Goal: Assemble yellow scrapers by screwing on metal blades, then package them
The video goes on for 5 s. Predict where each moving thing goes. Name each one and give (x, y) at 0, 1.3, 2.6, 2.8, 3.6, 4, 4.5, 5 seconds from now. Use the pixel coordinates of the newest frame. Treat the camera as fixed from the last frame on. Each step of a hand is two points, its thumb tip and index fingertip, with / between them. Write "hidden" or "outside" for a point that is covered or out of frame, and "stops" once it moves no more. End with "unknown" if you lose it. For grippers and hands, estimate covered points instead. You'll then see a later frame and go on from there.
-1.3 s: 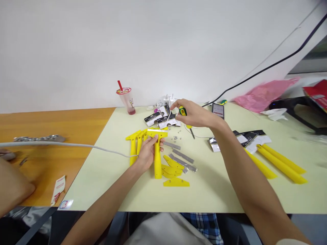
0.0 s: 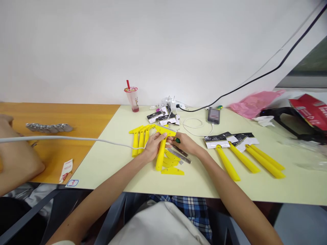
yellow scraper with metal blade: (162, 146) (161, 147) (165, 157) (165, 158) (165, 157) (165, 157) (165, 157) (164, 154)
green and yellow screwdriver: (177, 140) (176, 141) (185, 142) (186, 142) (185, 142) (184, 142) (181, 141) (185, 134)
left hand: (169, 133)/(167, 136) (167, 133)/(166, 136) (179, 145)/(176, 147) (179, 146)/(177, 149) (179, 145)/(176, 148) (179, 144)/(176, 148) (179, 145)/(176, 148) (177, 143)/(173, 145)
right hand: (172, 142)/(171, 143) (172, 141)/(172, 143) (169, 140)/(172, 139) (170, 141)/(173, 140) (170, 140)/(171, 136) (171, 140)/(172, 140) (171, 140)/(172, 141) (175, 131)/(176, 132)

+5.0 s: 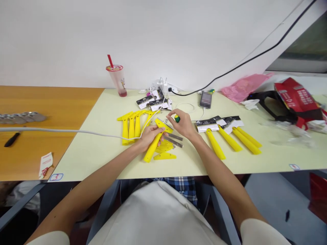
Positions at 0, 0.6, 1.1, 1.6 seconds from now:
green and yellow screwdriver: (177, 119) (186, 115) (187, 114) (201, 119)
right hand: (167, 116)/(168, 118) (177, 108)/(178, 111) (178, 108)/(178, 111) (208, 114)/(213, 117)

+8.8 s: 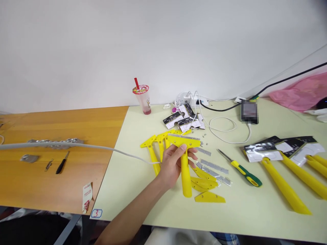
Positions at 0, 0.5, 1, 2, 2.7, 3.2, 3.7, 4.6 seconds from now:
yellow scraper with metal blade: (184, 162) (179, 155) (184, 166) (180, 166) (181, 164) (175, 159) stops
left hand: (187, 145)/(188, 149) (183, 137)/(182, 141) (191, 150)/(191, 154) (187, 149)/(187, 151) (185, 148)/(187, 151) (176, 143)/(178, 146) stops

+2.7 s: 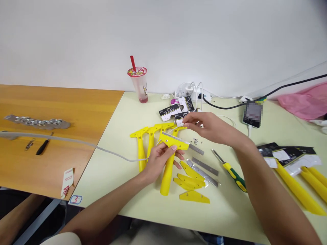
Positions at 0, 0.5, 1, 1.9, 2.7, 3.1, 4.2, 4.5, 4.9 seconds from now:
yellow scraper with metal blade: (170, 161) (165, 154) (165, 155) (164, 155) (165, 157) (165, 156) (170, 138) (171, 137) (179, 146)
left hand: (177, 145)/(179, 148) (168, 138)/(170, 141) (171, 140)/(172, 142) (169, 140)/(172, 141) (171, 141)/(172, 141) (172, 140)/(172, 142) (175, 146)/(175, 130) (172, 146)/(177, 131) (181, 143)/(179, 128)
right hand: (185, 126)/(184, 127) (195, 142)/(192, 142) (190, 137)/(190, 138) (173, 142)/(175, 135) (173, 144)/(171, 142) (173, 144)/(172, 141) (180, 131)/(181, 134) (180, 133)/(183, 134) (193, 124)/(195, 133)

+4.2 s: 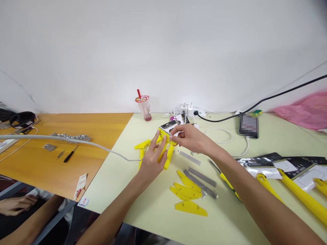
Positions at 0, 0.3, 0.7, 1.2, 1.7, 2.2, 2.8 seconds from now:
yellow scraper with metal blade: (162, 144) (163, 143) (167, 149) (154, 148) (155, 150) (156, 151) (158, 155)
left hand: (168, 152)/(168, 139) (166, 152)/(170, 139) (170, 148)/(169, 136) (158, 147)/(156, 129) (159, 148)/(159, 133) (161, 151)/(161, 137) (164, 154)/(163, 141)
right hand: (169, 138)/(171, 141) (168, 139)/(172, 141) (172, 129)/(178, 137) (195, 151)/(192, 147) (197, 153)/(194, 152) (189, 139)/(190, 140) (173, 136)/(170, 140)

